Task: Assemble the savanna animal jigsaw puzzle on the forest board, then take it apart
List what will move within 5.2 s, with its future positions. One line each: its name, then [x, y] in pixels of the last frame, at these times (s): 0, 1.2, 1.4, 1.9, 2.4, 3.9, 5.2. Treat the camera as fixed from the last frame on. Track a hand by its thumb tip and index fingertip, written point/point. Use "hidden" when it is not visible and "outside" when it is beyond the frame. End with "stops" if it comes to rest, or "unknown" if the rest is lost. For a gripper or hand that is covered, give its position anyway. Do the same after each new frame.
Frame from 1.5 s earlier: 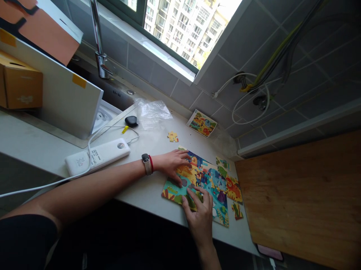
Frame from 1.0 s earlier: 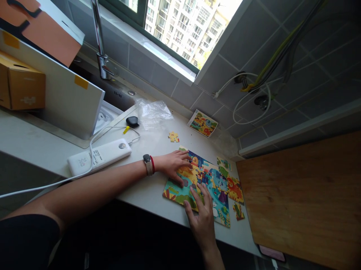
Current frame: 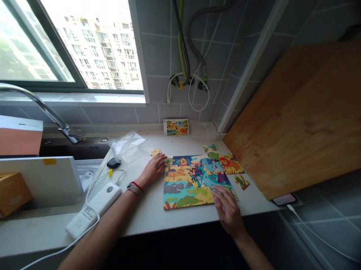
left hand: [164, 162]/[168, 159] [159, 163]/[166, 156] [160, 162]/[165, 157] [161, 161]/[163, 157] [154, 158]/[152, 151] [155, 156]/[152, 154] [158, 156]/[155, 153]
right hand: [216, 199]/[209, 191] [211, 198]/[205, 194] [214, 197]/[208, 194] [225, 197]/[215, 200] [230, 193]/[227, 200] [229, 196]/[226, 201] [229, 197]/[227, 202]

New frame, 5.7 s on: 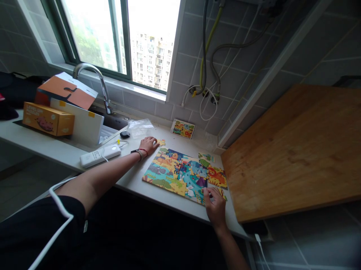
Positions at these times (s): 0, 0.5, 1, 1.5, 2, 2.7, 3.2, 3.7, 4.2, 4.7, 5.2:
yellow ground puzzle piece: [161, 143] [161, 141] [177, 146] [197, 178] [204, 181] [189, 169] [182, 171] stops
left hand: [159, 144]/[157, 143] [159, 144]/[156, 141] [174, 144]/[172, 142] [196, 175]/[197, 175] [199, 168]/[202, 168] [175, 154]/[177, 156] [172, 177]/[176, 174] [172, 175]/[178, 172] [173, 174]/[178, 172] [172, 169]/[173, 172] [170, 159]/[171, 163]
right hand: [205, 188]/[202, 193] [204, 189]/[201, 193] [204, 189]/[201, 194] [203, 189]/[206, 177] [206, 187]/[209, 176] [191, 175]/[190, 165] [185, 176]/[182, 168] [186, 176]/[184, 167] [201, 161]/[199, 160] [189, 161]/[188, 153] [188, 167]/[189, 156]

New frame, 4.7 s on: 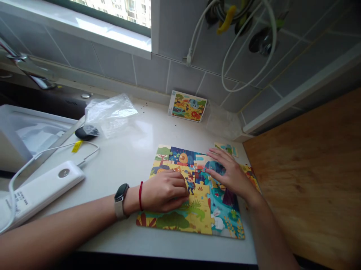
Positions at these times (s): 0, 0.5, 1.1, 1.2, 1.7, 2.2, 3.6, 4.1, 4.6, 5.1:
sky and elephant puzzle piece: [204, 161] [204, 161] [204, 161] [204, 161] [204, 161] [205, 160] [204, 155] [204, 157] [190, 157] [191, 158]
left hand: [188, 199]/[188, 200] [182, 181]/[182, 184] [179, 176]/[180, 181] [179, 176]/[180, 180] [179, 176]/[180, 180] [179, 176]/[179, 180] [174, 162]/[176, 164] [175, 164]/[177, 165] [178, 177]/[184, 171] [180, 180]/[187, 175]
right hand: [207, 168]/[205, 154] [205, 173]/[204, 156] [206, 167]/[206, 155] [206, 166]/[206, 155] [207, 166]/[207, 156] [207, 168]/[205, 156] [207, 165]/[207, 153] [207, 165]/[207, 155] [193, 164]/[190, 160] [194, 163]/[190, 160]

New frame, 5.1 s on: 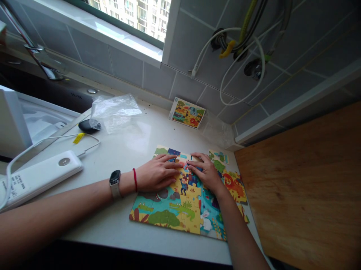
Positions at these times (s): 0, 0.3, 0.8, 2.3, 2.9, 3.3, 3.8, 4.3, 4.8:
blue and yellow elephant puzzle piece: hidden hidden hidden [212, 175] [211, 180] [210, 179] [207, 180] [196, 176] [195, 175]
left hand: [175, 180]/[182, 176] [175, 180]/[181, 176] [175, 180]/[181, 176] [181, 188]/[187, 173] stops
right hand: [189, 166]/[186, 162] [189, 165]/[186, 161] [188, 166]/[185, 163] [210, 178]/[209, 167] [208, 188]/[207, 173] [209, 188]/[207, 174] [205, 186]/[202, 171] [196, 187]/[191, 176] [195, 187]/[189, 177]

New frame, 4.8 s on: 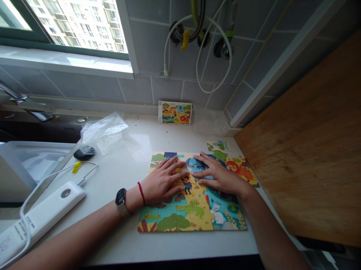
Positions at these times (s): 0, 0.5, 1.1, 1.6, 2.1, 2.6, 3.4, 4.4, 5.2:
left hand: [183, 189]/[189, 174] [183, 190]/[190, 176] [183, 187]/[188, 175] [183, 187]/[188, 175] [183, 187]/[188, 175] [183, 187]/[188, 175] [182, 186]/[186, 178] [175, 178]/[179, 179] [176, 178]/[180, 179]
right hand: [199, 184]/[190, 175] [200, 178]/[193, 171] [213, 181]/[207, 165] [208, 178]/[208, 169] [205, 171]/[205, 163] [204, 170]/[211, 169] [211, 153]/[215, 163] [225, 145]/[224, 147] [224, 150]/[222, 147]

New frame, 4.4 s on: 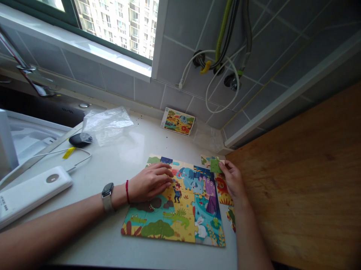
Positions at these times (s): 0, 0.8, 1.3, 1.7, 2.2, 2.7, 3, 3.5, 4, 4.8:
green treetop puzzle piece: [215, 166] [209, 177] stops
orange lion puzzle piece: [222, 184] [222, 184] [222, 184] [222, 184] [224, 182] [226, 181] [216, 187] [213, 190] stops
right hand: [219, 162]/[217, 163] [217, 166]/[215, 163] [212, 181]/[210, 170] [217, 175]/[215, 166] [219, 186]/[217, 176] [219, 184]/[220, 175] [212, 189]/[213, 180] [209, 197]/[210, 187] [209, 196]/[207, 185] [210, 195]/[206, 182]

